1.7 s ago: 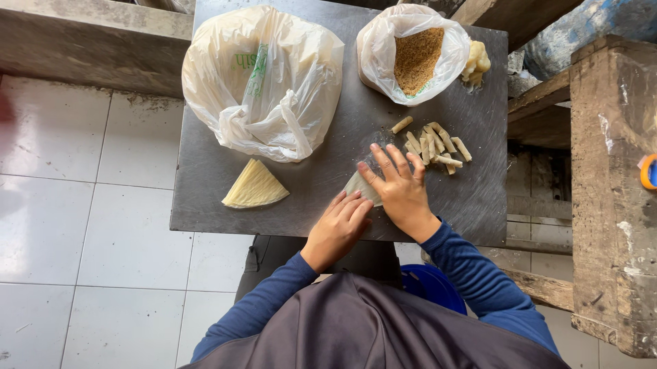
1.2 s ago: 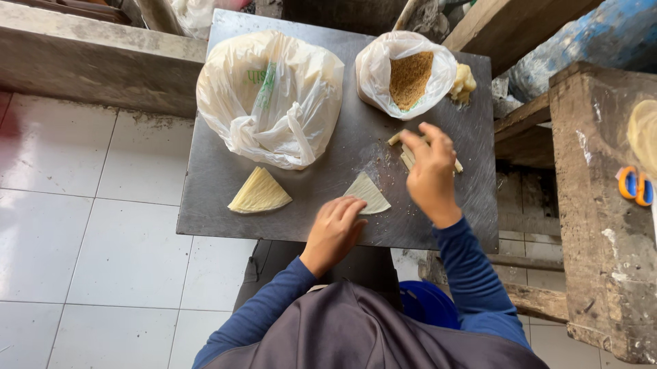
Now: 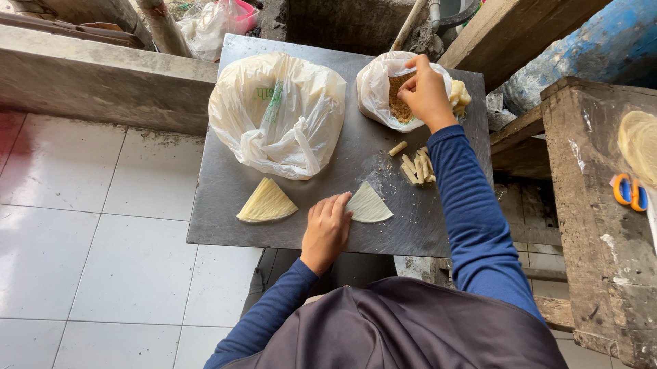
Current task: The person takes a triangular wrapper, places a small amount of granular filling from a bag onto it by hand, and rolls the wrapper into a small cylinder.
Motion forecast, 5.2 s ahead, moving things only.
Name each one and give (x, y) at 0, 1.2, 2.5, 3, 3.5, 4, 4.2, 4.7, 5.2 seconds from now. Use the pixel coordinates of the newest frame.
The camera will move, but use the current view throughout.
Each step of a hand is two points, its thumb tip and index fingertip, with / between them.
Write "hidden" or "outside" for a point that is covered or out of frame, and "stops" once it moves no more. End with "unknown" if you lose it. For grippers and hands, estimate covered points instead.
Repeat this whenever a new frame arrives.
thin triangular pastry wrapper: (368, 205) (361, 204) (371, 195) (371, 198) (373, 195) (374, 196) (373, 195) stops
left hand: (350, 214)/(348, 194) (350, 219)/(346, 194) (369, 219)/(372, 196) (366, 221)/(370, 190) (367, 213)/(371, 187) (367, 208)/(369, 186) (368, 206)/(369, 184) (365, 207)/(369, 188) (368, 199)/(358, 176)
right hand: (401, 93)/(409, 67) (369, 212)/(358, 190) (375, 211)/(378, 192) (376, 213)/(390, 188) (371, 218)/(384, 183) (373, 210)/(378, 180) (372, 205)/(374, 177) (375, 208)/(380, 179) (372, 198)/(383, 171)

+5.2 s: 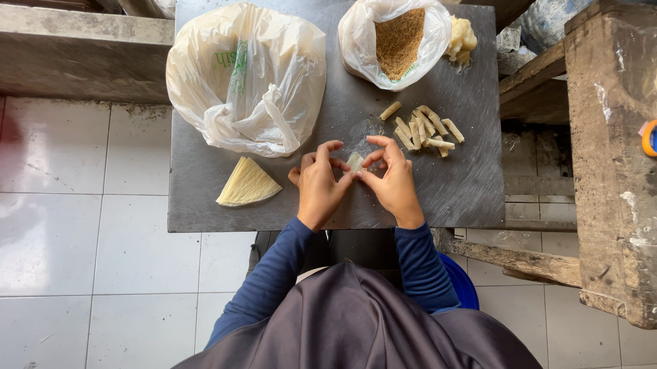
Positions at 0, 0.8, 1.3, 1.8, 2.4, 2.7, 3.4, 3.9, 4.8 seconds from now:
thin triangular pastry wrapper: hidden hidden hidden hidden hidden hidden hidden (250, 182) (341, 167)
left hand: (353, 172)/(341, 147) (349, 169)/(351, 149) (353, 164)/(345, 142) (345, 165)/(353, 148) (353, 185)/(350, 165) (345, 181)/(351, 165) (290, 165)/(272, 144) (259, 210)/(229, 185) (326, 170)/(340, 153)
right hand: (358, 171)/(368, 140) (362, 170)/(363, 143) (359, 166)/(363, 140) (360, 165)/(360, 144) (361, 181)/(363, 155) (359, 179)/(359, 161) (360, 168)/(373, 138) (452, 124)/(458, 106) (352, 147)/(339, 120)

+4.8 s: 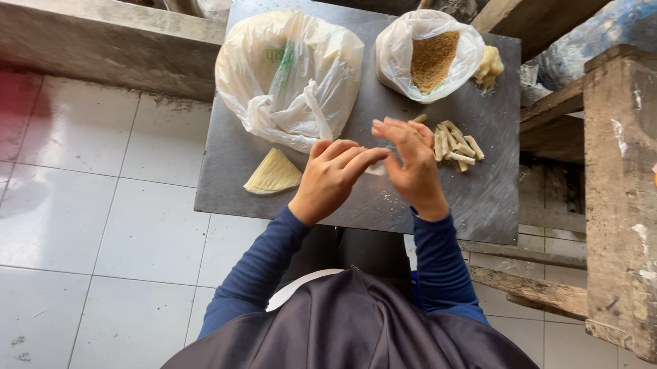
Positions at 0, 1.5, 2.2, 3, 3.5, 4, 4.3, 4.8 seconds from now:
thin triangular pastry wrapper: (376, 166) (387, 176) stops
left hand: (362, 166)/(380, 151) (380, 210)/(393, 192) stops
right hand: (387, 149)/(381, 122) (438, 162)/(421, 136) (412, 159)/(393, 148) (399, 171)/(387, 155) (394, 177)/(380, 162) (421, 169)/(396, 153) (422, 175)/(398, 166) (419, 182)/(397, 176)

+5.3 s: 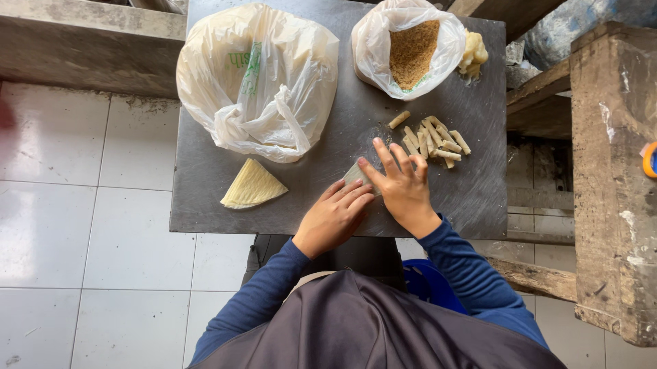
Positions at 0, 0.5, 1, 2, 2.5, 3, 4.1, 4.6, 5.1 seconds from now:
left hand: (362, 214)/(370, 197) (362, 216)/(370, 198) (361, 213)/(369, 195) (363, 214)/(370, 198) (363, 214)/(369, 197) (363, 214)/(369, 199) (350, 199)/(348, 177) (349, 199)/(347, 177) (336, 194)/(339, 170)
right hand: (375, 176)/(360, 161) (375, 168)/(360, 155) (483, 103)/(468, 80) (375, 176)/(364, 162) (375, 172)/(361, 157) (382, 176)/(371, 165) (397, 69)/(392, 34) (402, 56)/(402, 34) (390, 127)/(389, 107)

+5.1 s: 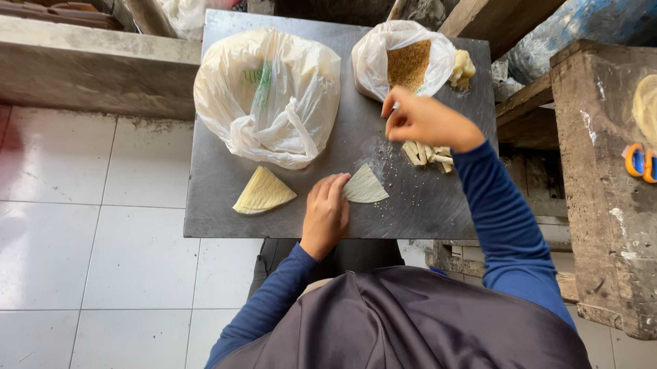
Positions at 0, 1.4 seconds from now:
left hand: (343, 199)/(345, 176) (364, 194)/(365, 174)
right hand: (391, 134)/(390, 116) (385, 195)/(385, 173)

